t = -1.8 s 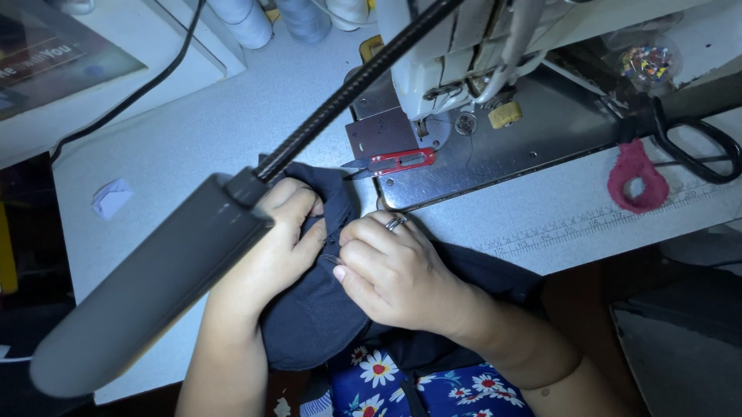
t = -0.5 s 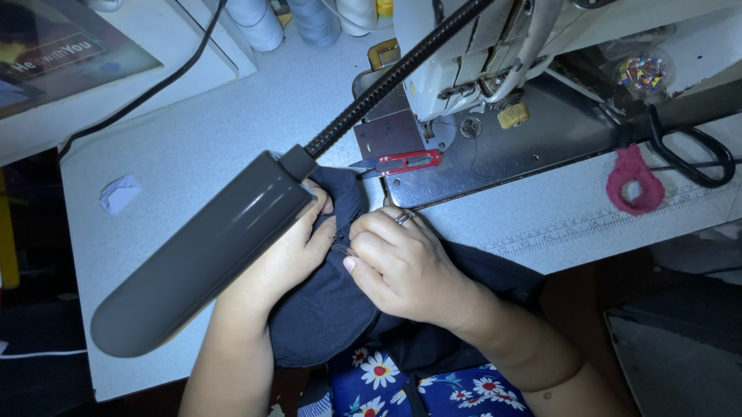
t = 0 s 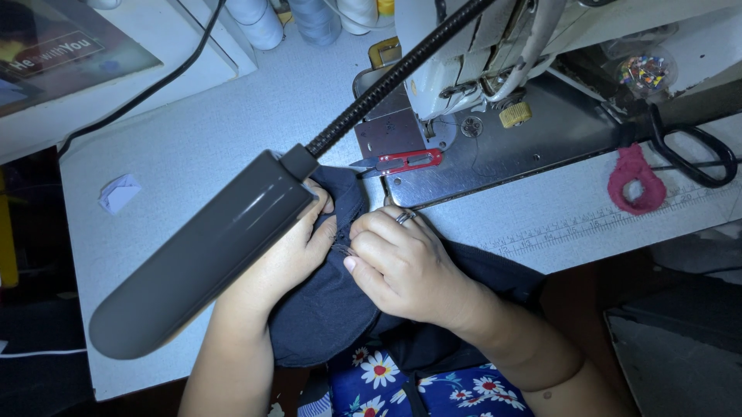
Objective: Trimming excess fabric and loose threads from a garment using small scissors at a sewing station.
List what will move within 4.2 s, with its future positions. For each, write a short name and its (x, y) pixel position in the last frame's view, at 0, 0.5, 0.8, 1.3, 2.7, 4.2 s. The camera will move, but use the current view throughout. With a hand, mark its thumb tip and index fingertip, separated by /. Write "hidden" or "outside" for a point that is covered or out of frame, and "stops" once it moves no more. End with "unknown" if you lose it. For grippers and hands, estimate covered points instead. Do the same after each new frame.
metal razor blade: (344, 250) (343, 253) (344, 252) (343, 262) (362, 240) (374, 227)
left hand: (313, 264)/(310, 256) (315, 274)/(315, 263) (316, 276)/(317, 263) (328, 257)/(330, 242) (326, 221)/(332, 204) (344, 233)/(334, 224)
right hand: (351, 254)/(357, 263) (350, 257)/(357, 262) (349, 255)/(356, 260) (350, 265)/(355, 268) (365, 245)/(380, 257) (365, 233)/(358, 235)

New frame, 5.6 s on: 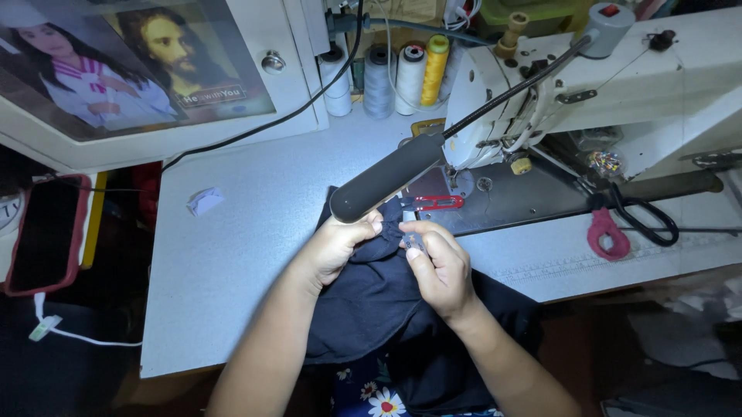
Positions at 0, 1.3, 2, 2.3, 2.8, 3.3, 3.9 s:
metal razor blade: (414, 242) (406, 238) (405, 242) (399, 238) (396, 238) (398, 240) (408, 243)

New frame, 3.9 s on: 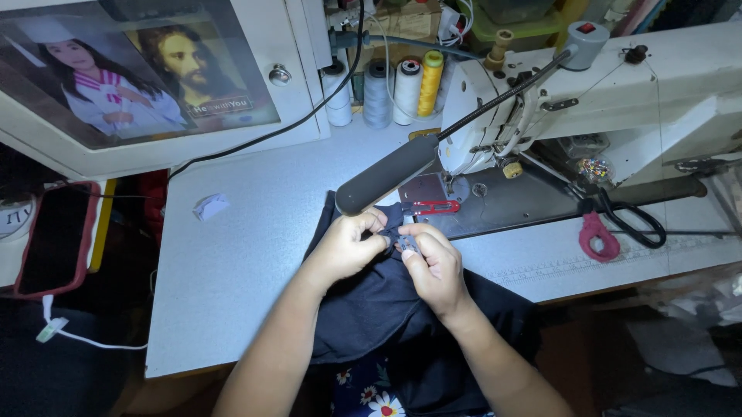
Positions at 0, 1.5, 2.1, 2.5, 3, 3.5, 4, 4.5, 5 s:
dark navy garment: (397, 308) (394, 308) (397, 306) (393, 307) (392, 307) (396, 295) stops
metal razor blade: (407, 244) (397, 239) (407, 238) (393, 232) (393, 231) (400, 212) (400, 218) (398, 223) (392, 225)
left hand: (382, 243)/(383, 243) (381, 244)/(383, 243) (375, 237)/(370, 231) (378, 238)/(373, 231) (375, 236)/(372, 229) (378, 225)/(379, 211) (380, 231)/(377, 213) (378, 230)/(378, 200) (378, 231)/(381, 205)
right hand: (408, 248)/(401, 250) (399, 244)/(408, 258) (406, 244)/(405, 252) (396, 238)/(401, 248) (396, 235)/(407, 247) (399, 222)/(403, 235) (396, 228)/(398, 242) stops

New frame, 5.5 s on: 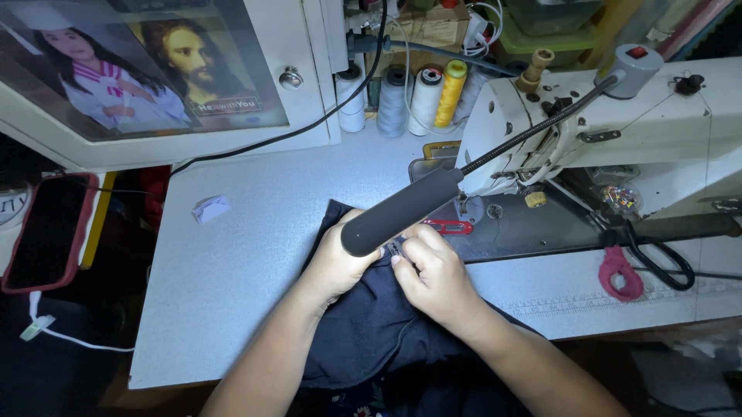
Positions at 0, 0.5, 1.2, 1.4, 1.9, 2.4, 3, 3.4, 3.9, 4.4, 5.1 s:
dark navy garment: (394, 322) (394, 322) (393, 321) (394, 322) (399, 333) stops
metal razor blade: (393, 249) (393, 249) (392, 248) (395, 251) (405, 256) (412, 263) (426, 257) (406, 269) (403, 266) (400, 266) (422, 262)
left hand: (383, 250)/(385, 222) (384, 252)/(383, 220) (391, 255)/(388, 226) (388, 253)/(388, 226) (388, 252)/(397, 231) (382, 255)/(395, 239) (382, 254)/(391, 241) (386, 254)/(392, 241) (385, 263)/(393, 251) (384, 266)/(390, 261) (382, 259)/(386, 251)
right hand: (396, 254)/(406, 265) (395, 256)/(406, 266) (394, 256)/(404, 267) (397, 256)/(409, 268) (415, 268)/(406, 252) (408, 279)/(413, 255) (421, 271)/(429, 277) (404, 270)/(406, 278) (405, 271)/(406, 279) (403, 272)/(404, 278) (417, 270)/(408, 279)

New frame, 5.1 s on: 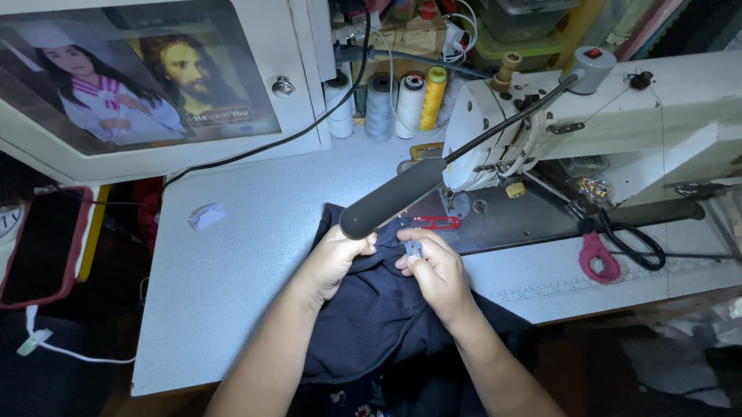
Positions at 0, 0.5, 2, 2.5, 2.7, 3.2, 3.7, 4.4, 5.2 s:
metal razor blade: (413, 249) (413, 255) (408, 262) (403, 259) (401, 255) (397, 253) stops
left hand: (375, 248)/(379, 241) (386, 251)/(381, 245) (378, 236)/(391, 219) (376, 241)/(386, 214) (374, 244)/(380, 227) (377, 247)/(376, 239) (378, 248)/(379, 240) (379, 251)/(380, 243) (377, 252)/(378, 246)
right hand: (409, 256)/(400, 265) (411, 259)/(400, 262) (403, 265)/(407, 275) (400, 260)/(408, 272) (400, 256)/(407, 269) (398, 256)/(405, 268) (395, 258)/(406, 270) (396, 260)/(408, 271) (394, 264)/(405, 274)

